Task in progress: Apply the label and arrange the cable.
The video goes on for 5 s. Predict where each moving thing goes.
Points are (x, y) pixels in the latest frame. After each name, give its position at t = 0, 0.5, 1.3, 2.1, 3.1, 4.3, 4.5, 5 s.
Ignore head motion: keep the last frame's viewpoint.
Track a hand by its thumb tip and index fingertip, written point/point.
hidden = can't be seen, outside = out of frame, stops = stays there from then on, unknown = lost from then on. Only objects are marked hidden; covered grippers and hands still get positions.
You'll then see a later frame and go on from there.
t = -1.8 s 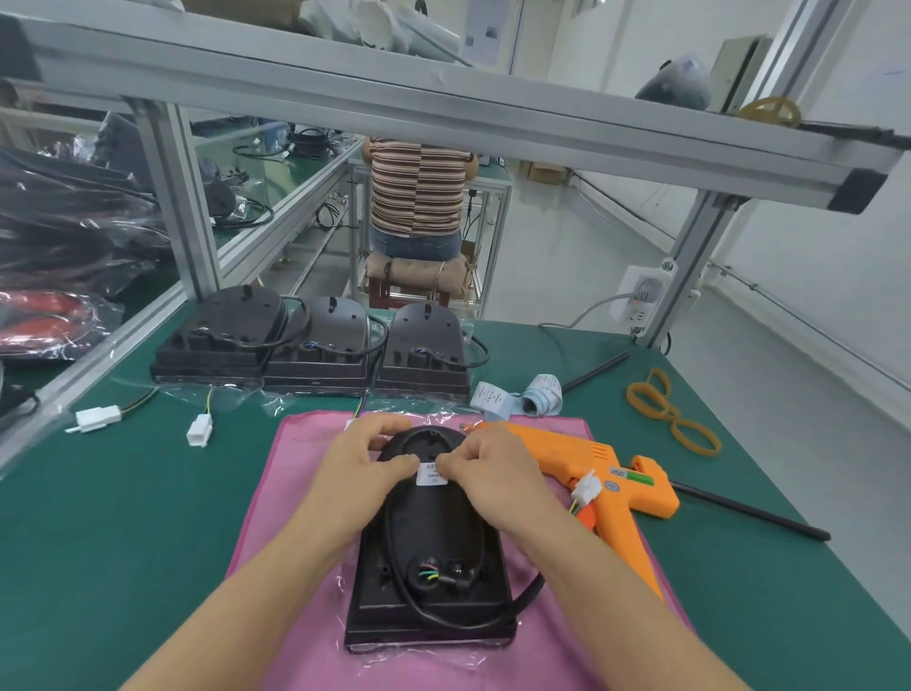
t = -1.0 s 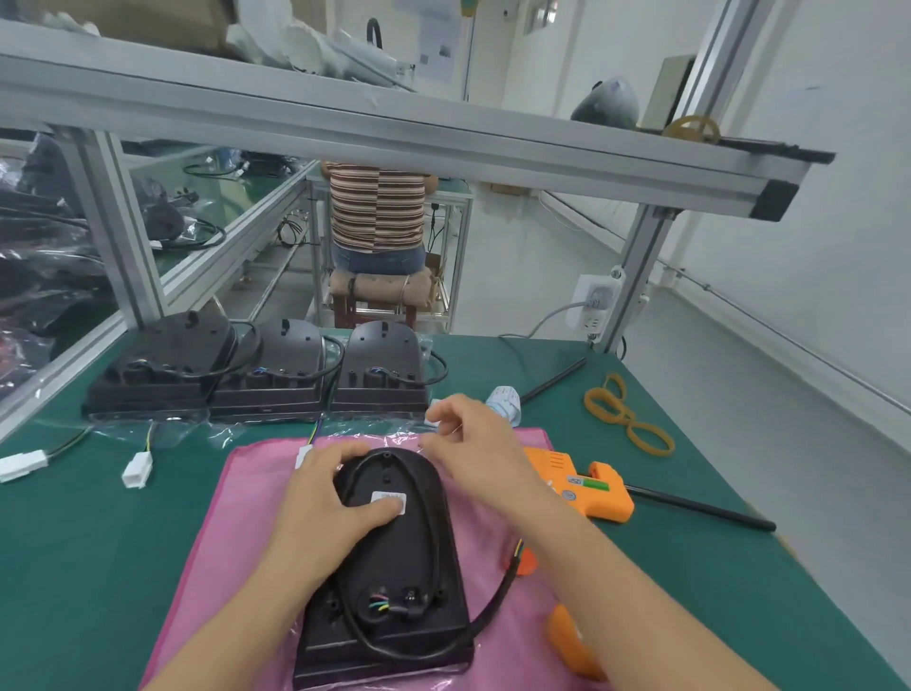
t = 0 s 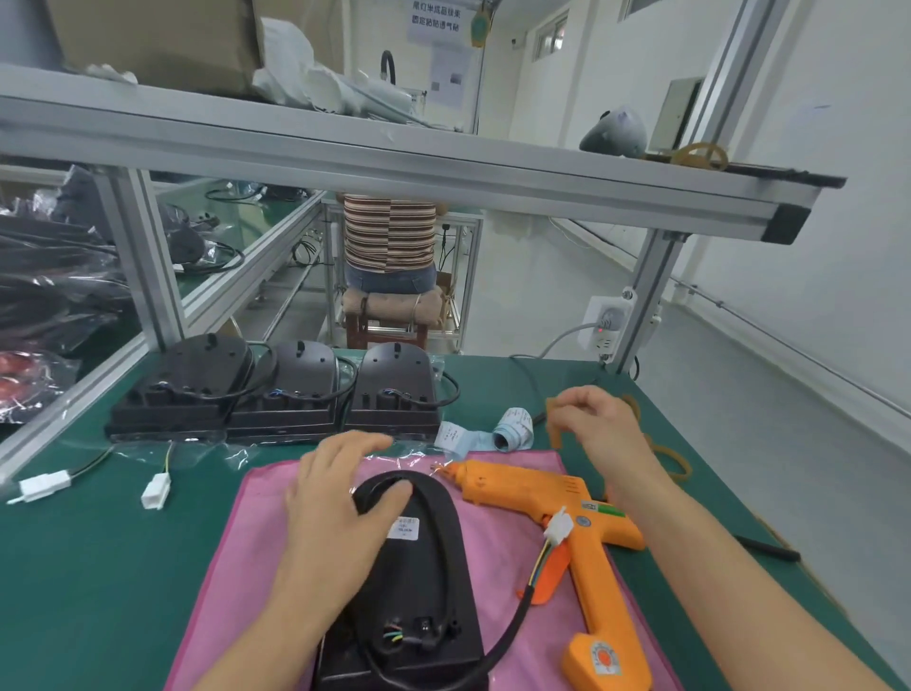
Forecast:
black device with cable: (403, 587) (399, 602) (399, 602) (389, 604) (395, 629) (392, 613) stops
tan rubber band: (552, 423) (444, 520) (526, 493) (498, 474) (443, 475) (365, 528) (363, 533) (363, 537)
left hand: (405, 488)/(400, 443) (434, 481)/(457, 473) (333, 456)/(333, 454) (377, 525)/(366, 465) (439, 480)/(426, 479) (334, 534)/(311, 538) (339, 516)/(350, 491) (407, 589)/(365, 487)
right hand: (550, 414)/(550, 406) (440, 499)/(434, 548) (473, 537)/(510, 557) (431, 520)/(486, 433) (400, 515)/(374, 440) (393, 537)/(390, 449) (385, 534)/(385, 445) (382, 541)/(402, 410)

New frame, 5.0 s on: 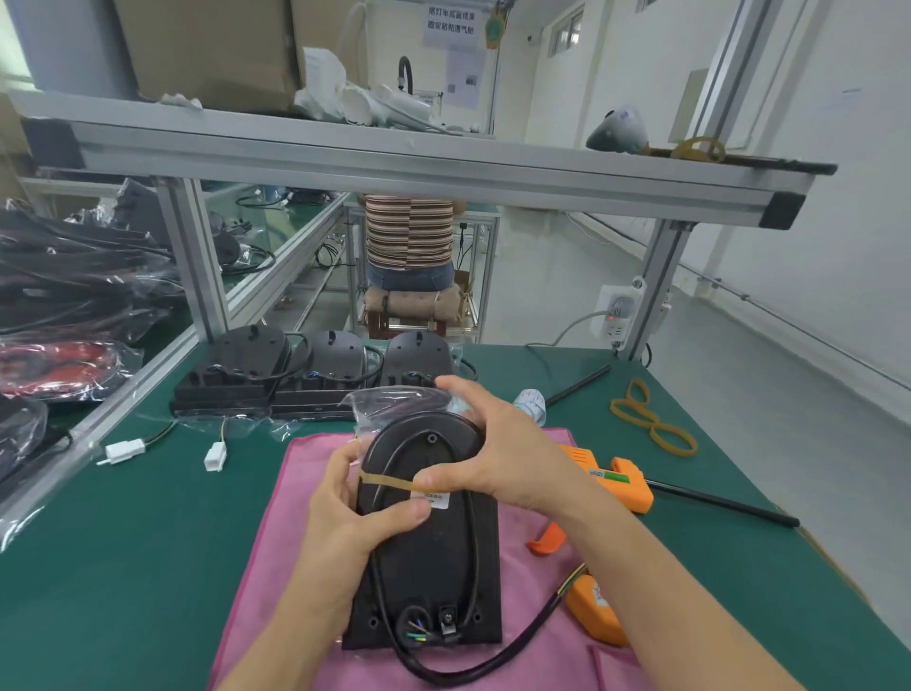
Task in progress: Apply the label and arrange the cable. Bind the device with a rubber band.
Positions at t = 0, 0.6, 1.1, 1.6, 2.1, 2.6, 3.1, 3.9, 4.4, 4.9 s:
black device with cable: (424, 534) (432, 521) (430, 522) (440, 518) (399, 479) (438, 491) (436, 487) (422, 470) (375, 451) (385, 447)
tan rubber band: (396, 483) (418, 477) (419, 489) (446, 476) (396, 436) (430, 450) (429, 450) (410, 427) (350, 413) (358, 409)
tan rubber band: (633, 412) (633, 412) (633, 412) (633, 412) (633, 412) hidden hidden (508, 411) (541, 498) (487, 500)
left hand: (433, 521)/(395, 444) (425, 481)/(415, 448) (403, 497)/(380, 489) (433, 533)/(435, 506) (391, 494)/(395, 471) (430, 502)/(424, 467) (430, 503)/(424, 469) (413, 478)/(414, 456) (371, 441)/(368, 437) (382, 444)/(367, 432)
right hand: (411, 485)/(426, 381) (435, 477)/(436, 429) (435, 474)/(438, 441) (471, 402)/(474, 459) (527, 422)/(532, 431) (587, 413)/(582, 414) (620, 422)/(616, 417) (513, 383)/(514, 407) (508, 457)/(478, 512) (460, 482)/(458, 489)

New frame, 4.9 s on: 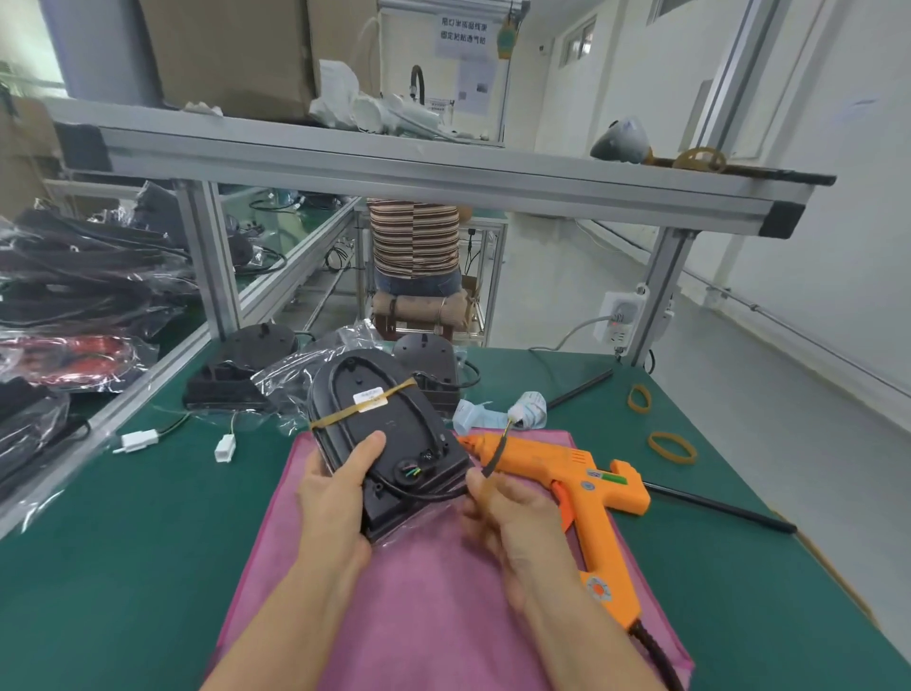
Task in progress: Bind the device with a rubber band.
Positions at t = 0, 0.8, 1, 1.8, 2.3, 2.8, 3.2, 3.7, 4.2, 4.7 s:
black device with cable: (387, 440) (414, 447) (418, 449) (424, 454) (424, 445) (432, 411) (444, 413) (449, 434) (433, 459) (413, 452)
tan rubber band: (363, 405) (411, 415) (415, 413) (427, 416) (425, 407) (447, 382) (467, 384) (448, 396) (415, 417) (406, 410)
tan rubber band: (485, 496) hidden hidden hidden hidden (477, 451) (462, 475) (441, 462) (434, 461) (412, 453)
left hand: (385, 439)/(371, 428) (409, 461)/(402, 436) (414, 455)/(408, 438) (438, 519)/(414, 439) (440, 510)/(406, 431) (467, 506)/(462, 496) (474, 503)/(458, 518) (396, 502)/(395, 519) (388, 483)/(387, 504) (359, 469)/(345, 437)
right hand: (459, 478)/(458, 484) (442, 477)/(436, 486) (448, 473)/(431, 486) (452, 467)/(426, 480) (446, 470)/(432, 479) (433, 447)/(454, 473) (446, 447)/(462, 488) (478, 456)/(462, 457) (472, 471)/(462, 470) (445, 471)/(441, 473)

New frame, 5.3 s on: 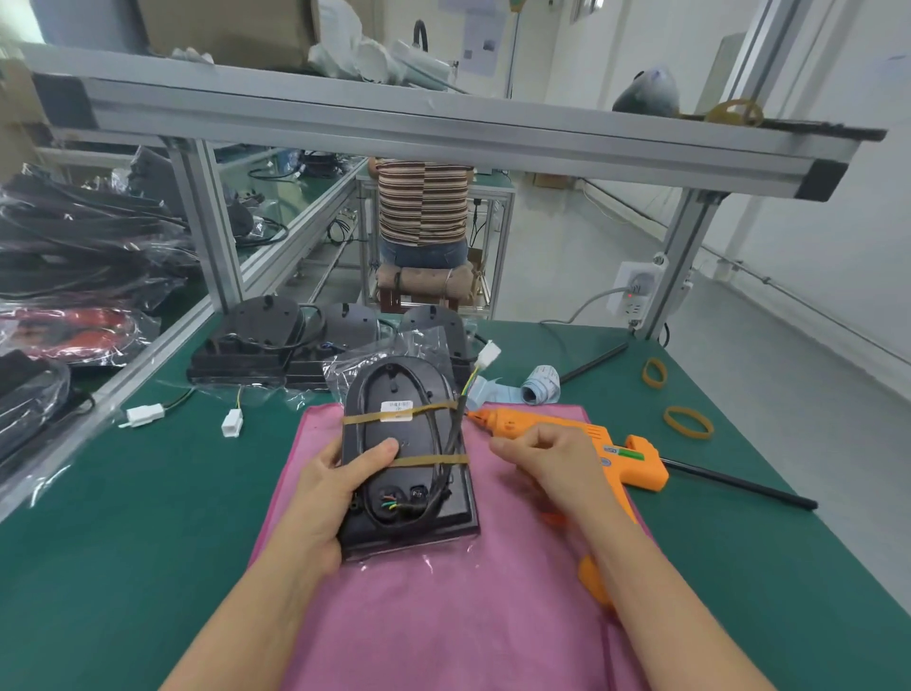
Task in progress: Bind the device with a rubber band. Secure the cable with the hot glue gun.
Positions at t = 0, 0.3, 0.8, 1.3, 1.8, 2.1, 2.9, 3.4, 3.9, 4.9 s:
black device with cable: (406, 453) (411, 458) (416, 463) (423, 468) (422, 477) (423, 475) (392, 453) stops
tan rubber band: (400, 412) (409, 418) (415, 423) (421, 424) (420, 432) (419, 432) (385, 414) (380, 415) (393, 417) (388, 417)
tan rubber band: (424, 460) (426, 466) (434, 472) (443, 463) (447, 470) (447, 470) (412, 449) (404, 453) (387, 455) (382, 455)
orange hot glue gun: (598, 453) (598, 453) (598, 453) (598, 453) (597, 456) (596, 454) (617, 402) (548, 404) (557, 413) (532, 405)
left hand: (400, 448)/(394, 433) (408, 453)/(400, 434) (414, 455)/(404, 439) (420, 460)/(412, 448) (425, 458)/(413, 448) (425, 458)/(413, 448) (386, 427)/(373, 421) (375, 411)/(387, 426) (368, 413)/(383, 426) (368, 415)/(381, 429)
right hand: (490, 441)/(509, 460) (456, 472)/(454, 469) (466, 470)/(464, 463) (476, 449)/(479, 453) (586, 480)/(618, 501) (583, 482)/(609, 486) (598, 464)/(571, 427) (527, 426)/(516, 443) (544, 441)/(532, 460) (532, 431)/(519, 446)

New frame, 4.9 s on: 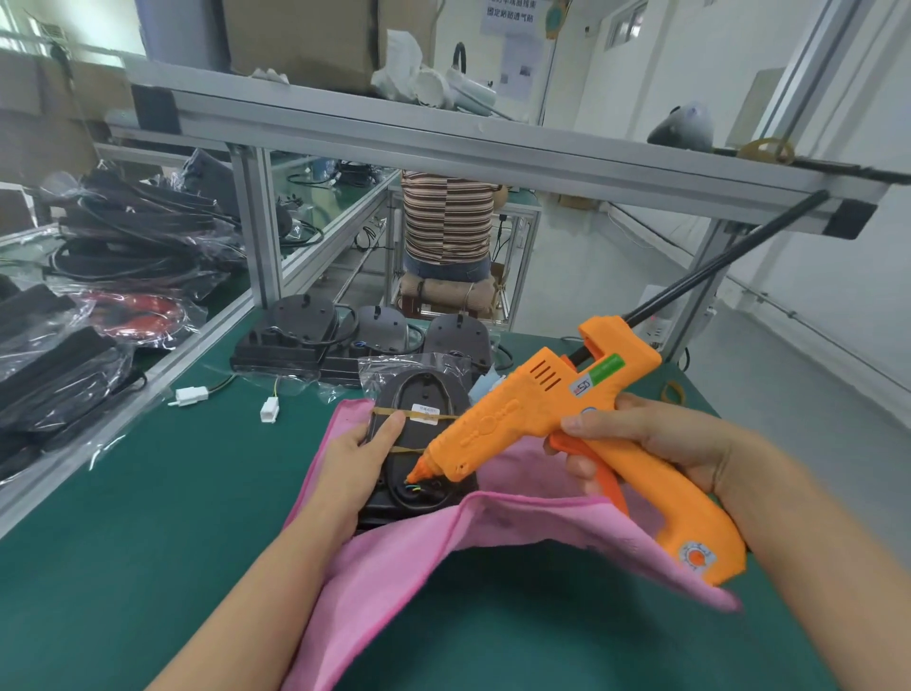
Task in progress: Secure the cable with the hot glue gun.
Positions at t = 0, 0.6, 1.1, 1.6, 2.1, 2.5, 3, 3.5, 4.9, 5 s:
orange hot glue gun: (567, 405) (572, 415) (591, 432) (575, 422) (579, 412) (583, 420) (574, 420) stops
left hand: (399, 411)/(409, 426) (396, 415)/(402, 427) (397, 416)/(404, 427) (395, 414)/(390, 419) (396, 420)/(402, 431) (397, 416)/(396, 418) (396, 414)/(392, 415) (395, 416)/(396, 417) (397, 415)/(389, 418) (397, 413)/(386, 417)
right hand: (558, 434)/(544, 449) (560, 442)/(545, 452) (581, 464)/(560, 468) (564, 458)/(545, 453) (570, 447)/(548, 444) (573, 450)/(552, 455) (565, 449)/(546, 459) (568, 454)/(546, 460) (568, 449)/(548, 452) (563, 446)/(547, 451)

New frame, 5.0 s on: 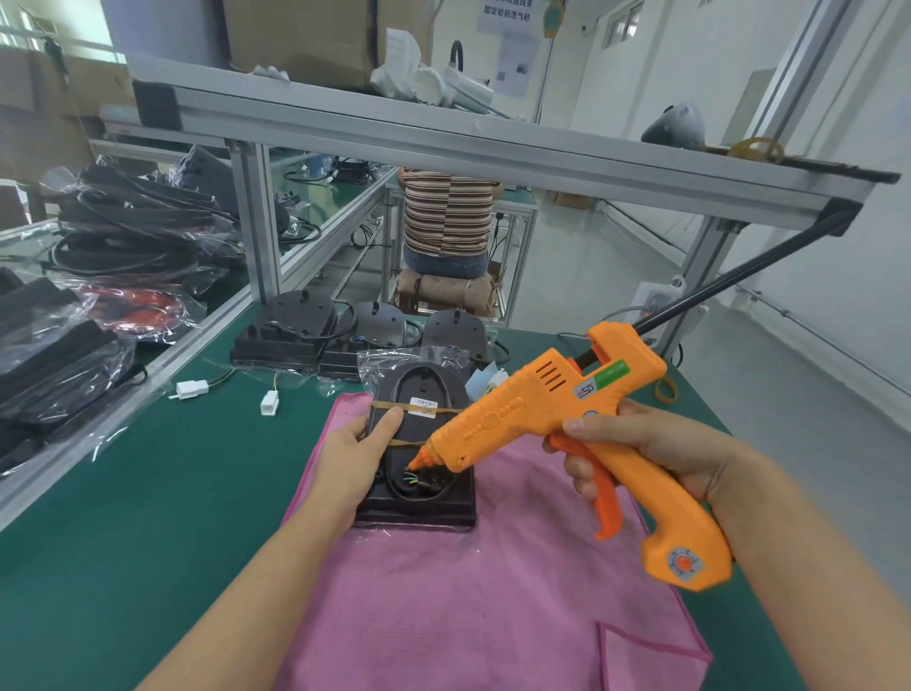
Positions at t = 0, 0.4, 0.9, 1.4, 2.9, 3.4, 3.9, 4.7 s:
black device with cable: (417, 447) (419, 449) (418, 448) (418, 449) (408, 433) (387, 359) (394, 441) (377, 425)
tan rubber band: (417, 407) (417, 407) (418, 408) (418, 409) (403, 396) (373, 318) (379, 400) (369, 381)
tan rubber band: (407, 443) (405, 443) (408, 443) (409, 443) (417, 430) (400, 363) (405, 439) (392, 428)
orange hot glue gun: (569, 405) (557, 404) (563, 405) (567, 404) (606, 431) (611, 455) (615, 475) (606, 479)
left hand: (395, 405)/(385, 410) (395, 407)/(390, 412) (397, 408)/(398, 415) (398, 410)/(400, 414) (383, 402)/(389, 410) (346, 332)/(358, 334) (358, 412)/(364, 413) (343, 397)/(352, 385)
right hand: (557, 434)/(542, 441) (552, 434)/(530, 438) (558, 441)/(539, 448) (560, 435)/(540, 439) (587, 461)/(566, 466) unknown

